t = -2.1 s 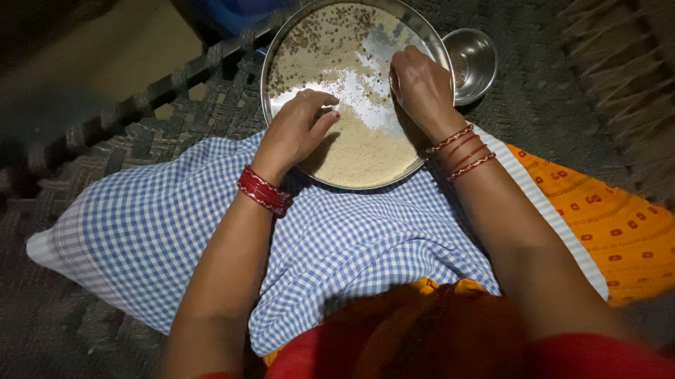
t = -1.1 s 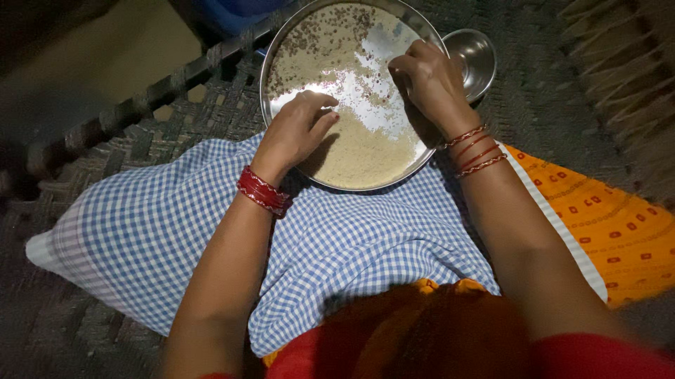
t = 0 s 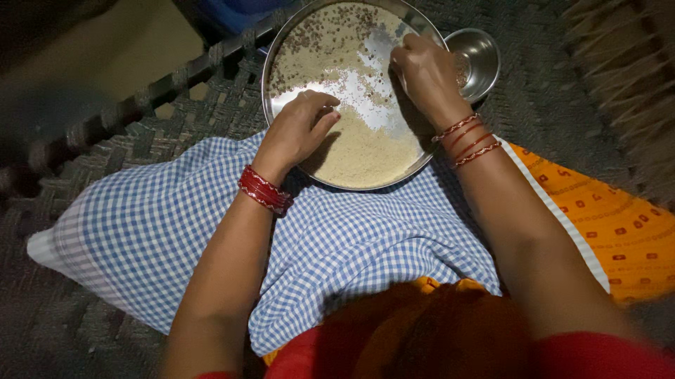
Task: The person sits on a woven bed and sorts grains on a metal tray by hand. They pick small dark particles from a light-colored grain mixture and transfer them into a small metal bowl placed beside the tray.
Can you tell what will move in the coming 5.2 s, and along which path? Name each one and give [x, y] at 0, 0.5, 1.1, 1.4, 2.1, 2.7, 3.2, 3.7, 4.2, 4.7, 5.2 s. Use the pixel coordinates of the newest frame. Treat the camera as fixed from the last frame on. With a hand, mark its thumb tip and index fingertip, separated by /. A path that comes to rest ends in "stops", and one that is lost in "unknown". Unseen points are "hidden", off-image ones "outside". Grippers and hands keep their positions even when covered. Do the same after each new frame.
pinch of small dark particles: [394, 67] [435, 44] hidden hidden hidden hidden hidden hidden hidden hidden hidden
right hand: [398, 56]/[396, 59] [447, 39]/[449, 34] [382, 74]/[384, 70] [386, 73]/[385, 72] [475, 36]/[482, 29] [378, 76]/[380, 73] [384, 75]/[387, 73] [487, 43]/[492, 35] [389, 91]/[391, 84] [392, 88]/[389, 83] [384, 85]/[391, 82]

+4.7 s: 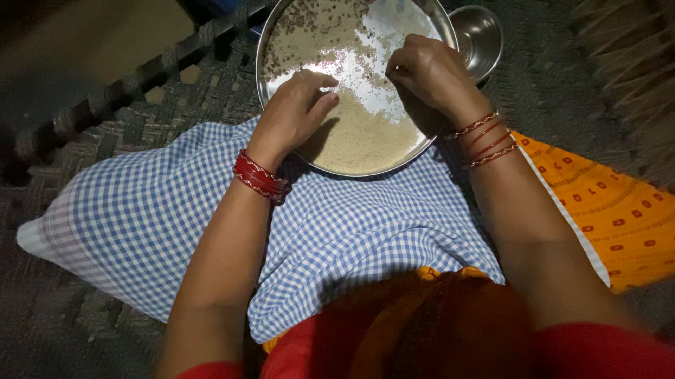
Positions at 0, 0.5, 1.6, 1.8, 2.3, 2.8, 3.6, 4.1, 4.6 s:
right hand: [395, 75]/[392, 70] [387, 71]/[394, 69] [393, 71]/[397, 65] [394, 68]/[394, 63] [383, 71]/[385, 70] [450, 30]/[451, 19] [385, 76]/[378, 72] [397, 72]/[392, 64] [392, 64]/[392, 60]

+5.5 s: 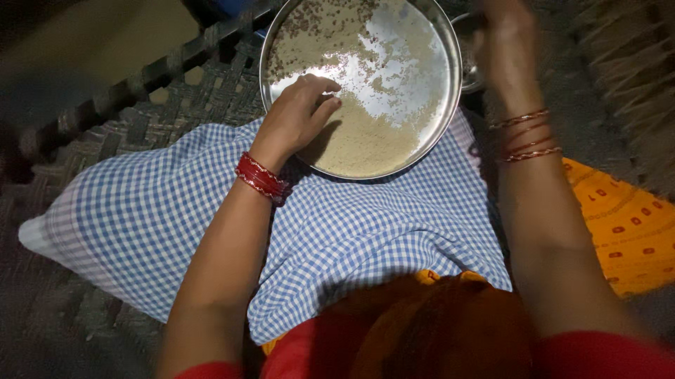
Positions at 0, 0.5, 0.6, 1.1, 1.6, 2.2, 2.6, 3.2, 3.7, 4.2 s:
right hand: [481, 27]/[481, 20] [396, 69]/[394, 62] [396, 70]/[395, 61] [385, 68]/[387, 70] [389, 66]/[389, 62] [391, 70]/[390, 67] [451, 32]/[454, 27] [413, 64]/[404, 58] [416, 73]/[405, 68] [416, 75]/[402, 66]

